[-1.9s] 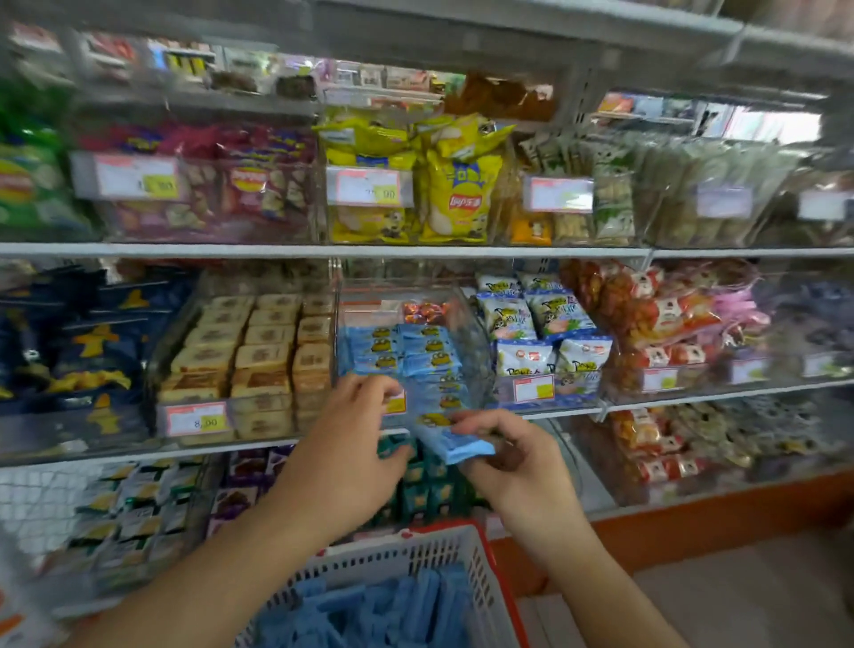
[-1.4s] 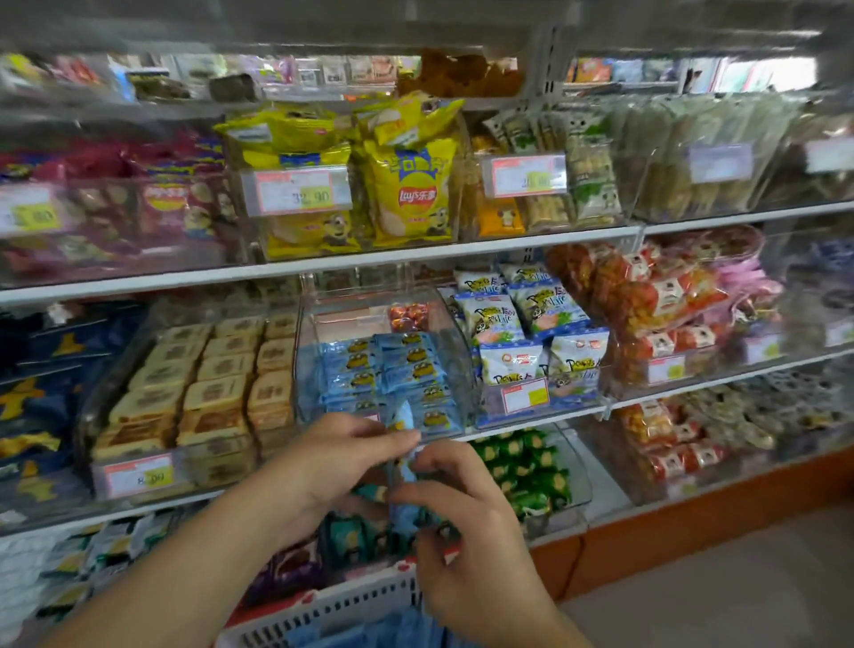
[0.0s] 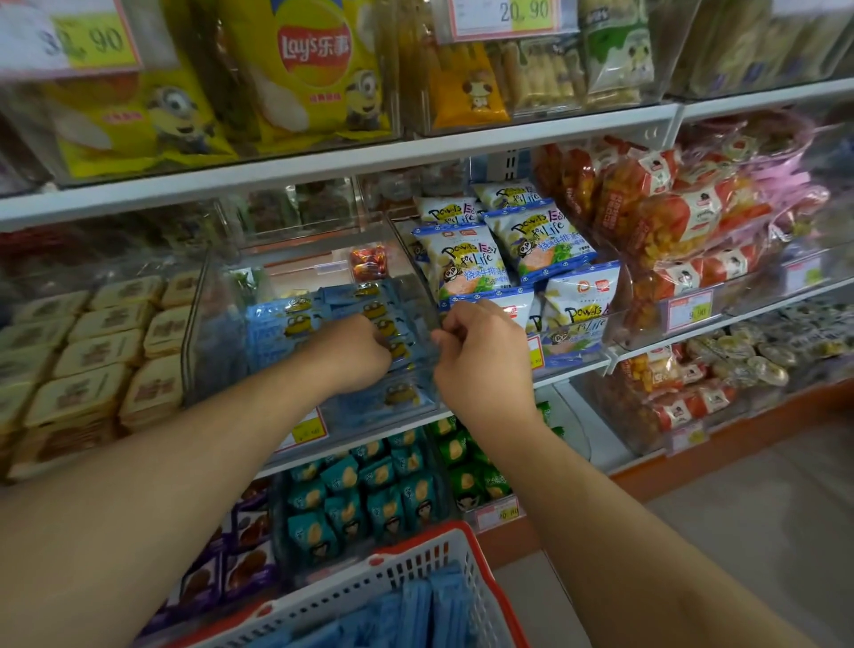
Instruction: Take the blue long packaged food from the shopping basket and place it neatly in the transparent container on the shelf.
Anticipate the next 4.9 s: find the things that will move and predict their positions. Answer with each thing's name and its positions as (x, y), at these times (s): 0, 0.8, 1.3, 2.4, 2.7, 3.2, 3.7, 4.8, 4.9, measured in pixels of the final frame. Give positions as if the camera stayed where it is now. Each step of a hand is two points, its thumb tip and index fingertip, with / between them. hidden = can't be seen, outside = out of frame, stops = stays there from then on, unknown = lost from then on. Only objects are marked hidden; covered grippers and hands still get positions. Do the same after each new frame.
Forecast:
blue long snack packet: (390, 347) (370, 343) stops
blue long snack packet: hidden hidden hidden outside outside outside (299, 327) (299, 352) (294, 352)
left hand: (372, 357)/(382, 365) (285, 396)/(312, 376) outside outside outside outside (303, 365)/(290, 307) (303, 375)/(300, 375) (295, 359)/(304, 364)
right hand: (445, 331)/(451, 342) (436, 349)/(450, 338) outside outside outside outside (436, 370)/(438, 340) (444, 336)/(443, 329) (440, 333)/(445, 327)

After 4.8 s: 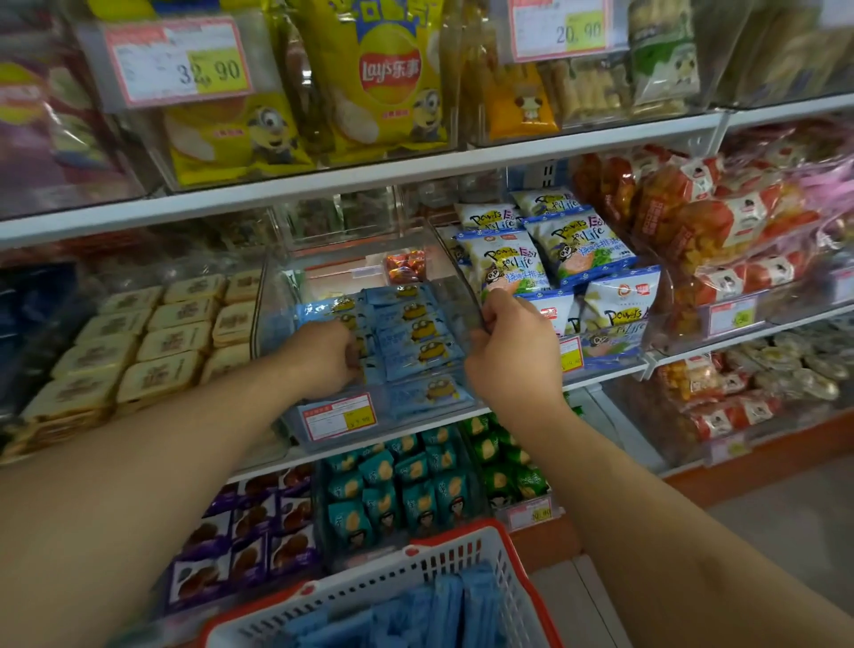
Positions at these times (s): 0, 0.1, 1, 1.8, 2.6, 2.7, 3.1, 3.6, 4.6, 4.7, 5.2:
blue long snack packet: hidden hidden hidden (381, 635) (415, 499) (431, 474) (409, 315) (430, 356) (418, 350) stops
left hand: (351, 368)/(348, 368) (345, 352)/(352, 358) outside outside (429, 589)/(416, 492) (434, 540)/(436, 487) (396, 328)/(402, 323) (442, 353)/(442, 371) (355, 433)/(372, 409) (317, 506)/(335, 484) outside/(186, 634)
right hand: (487, 333)/(487, 326) (484, 331)/(489, 325) outside/(338, 642) outside/(357, 584) (417, 527)/(413, 575) (430, 503)/(411, 541) (502, 341)/(493, 333) (488, 321)/(491, 329) (484, 348)/(491, 327) (463, 417)/(460, 392) outside

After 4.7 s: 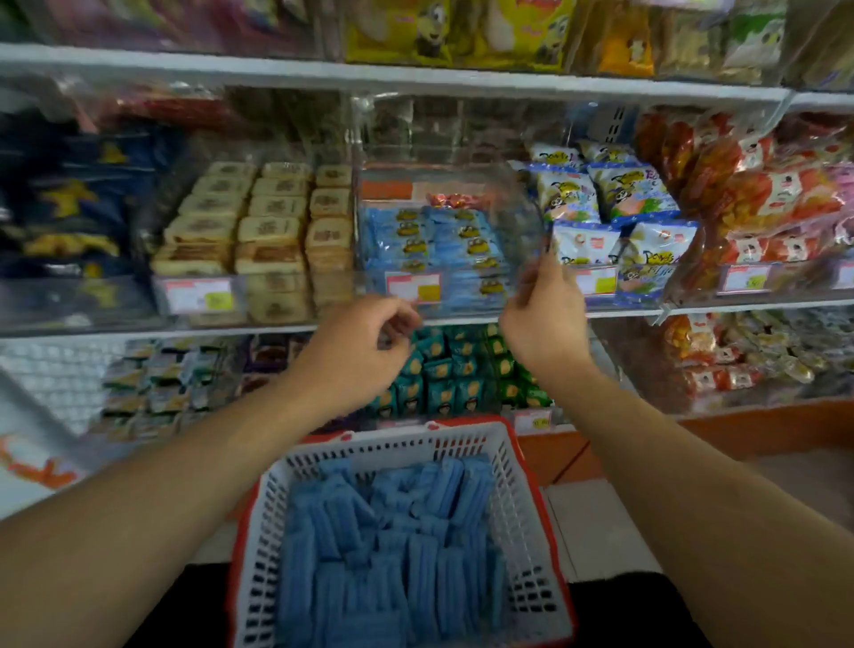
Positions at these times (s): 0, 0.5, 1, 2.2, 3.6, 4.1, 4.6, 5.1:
blue long snack packet: hidden hidden (341, 493) (484, 351) (418, 265) (408, 267) stops
left hand: (407, 335)/(422, 322) (288, 517)/(249, 447) (277, 530)/(247, 455) (511, 361)/(504, 342) (436, 272)/(453, 276) (424, 268)/(417, 283) (441, 258)/(428, 278) (377, 316)/(388, 309)
right hand: (521, 300)/(522, 281) (365, 509)/(364, 506) (335, 503)/(340, 499) (490, 379)/(505, 341) (550, 243)/(553, 247) (549, 243)/(553, 247) (549, 241)/(553, 247) (526, 300)/(531, 277)

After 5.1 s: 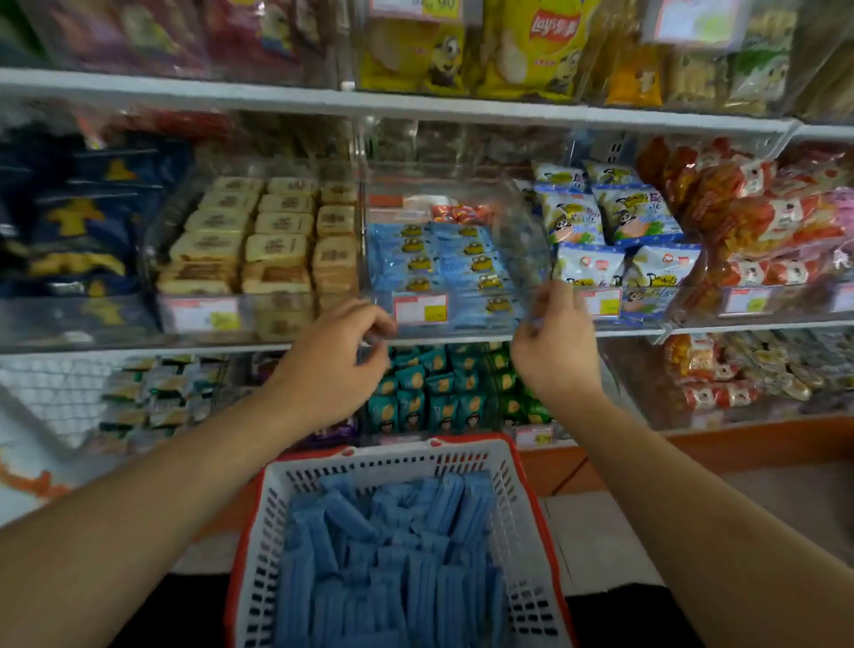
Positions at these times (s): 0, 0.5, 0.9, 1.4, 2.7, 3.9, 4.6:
blue long snack packet: hidden hidden (351, 513) (372, 476) (455, 232) (469, 232) (463, 223)
left hand: (386, 339)/(397, 331) (293, 521)/(271, 458) (283, 537)/(270, 462) (291, 502)/(284, 464) (467, 226)/(469, 198) (470, 229)/(483, 215) (279, 534)/(260, 467)
right hand: (533, 323)/(538, 300) (384, 523)/(382, 515) (339, 526)/(341, 506) (388, 494)/(382, 490) (554, 262)/(557, 257) (545, 277)/(547, 275) (401, 547)/(394, 536)

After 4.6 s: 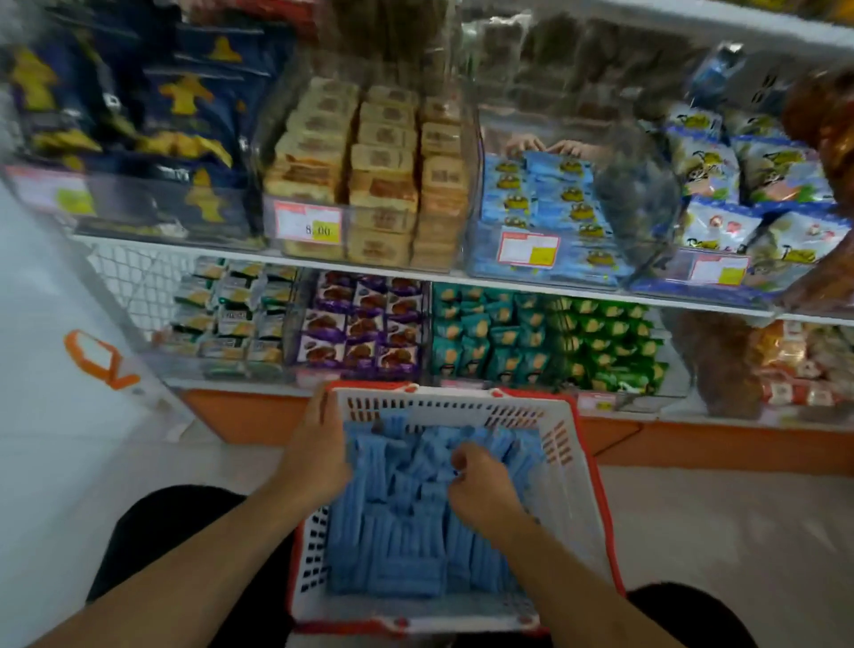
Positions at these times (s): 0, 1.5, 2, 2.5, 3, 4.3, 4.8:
blue long snack packet: hidden (544, 383) (608, 356) (586, 150) (514, 154) stops
left hand: (346, 454)/(331, 388) (437, 340)/(445, 336) (629, 356)/(607, 348) (590, 170)/(582, 136) (505, 144)/(509, 142) (489, 284)/(516, 255) (340, 450)/(312, 394)
right hand: (462, 486)/(456, 474) (558, 400)/(556, 359) (630, 428)/(632, 371) (691, 217)/(702, 215) (675, 235)/(682, 233) (638, 299)/(661, 265) (408, 472)/(407, 442)

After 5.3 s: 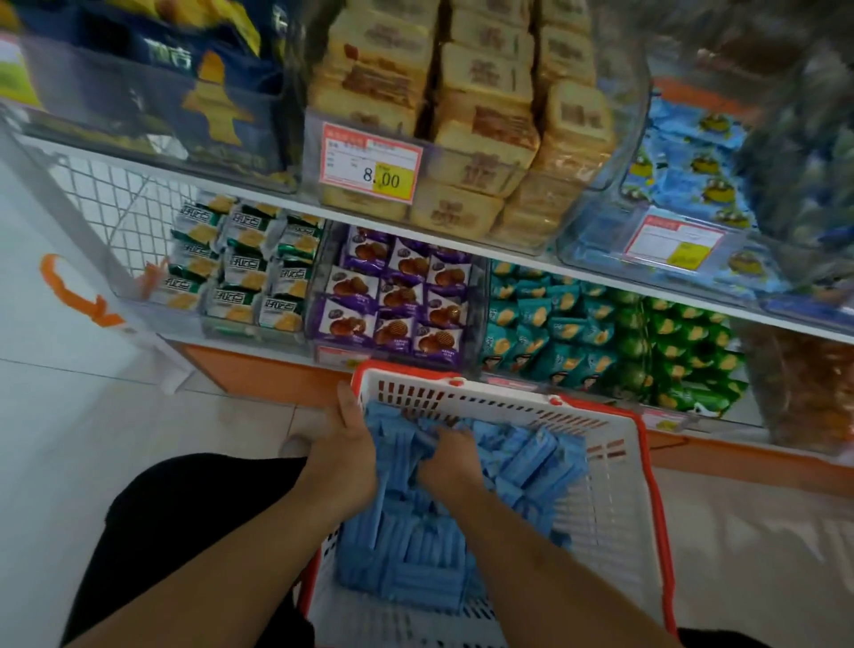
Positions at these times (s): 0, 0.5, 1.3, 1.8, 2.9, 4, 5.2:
blue long snack packet: (430, 433) (546, 482) (827, 341) (756, 120) (700, 148) stops
blue long snack packet: hidden hidden hidden hidden hidden (540, 442) (778, 514)
left hand: (358, 464)/(335, 383) (408, 461)/(391, 386) (825, 399)/(838, 297) (738, 143)/(760, 103) (766, 162)/(837, 142) (359, 463)/(338, 430) (690, 487)/(689, 484)
right hand: (430, 464)/(433, 439) (586, 502)/(575, 492) outside outside outside (525, 457)/(534, 449) (746, 558)/(775, 479)

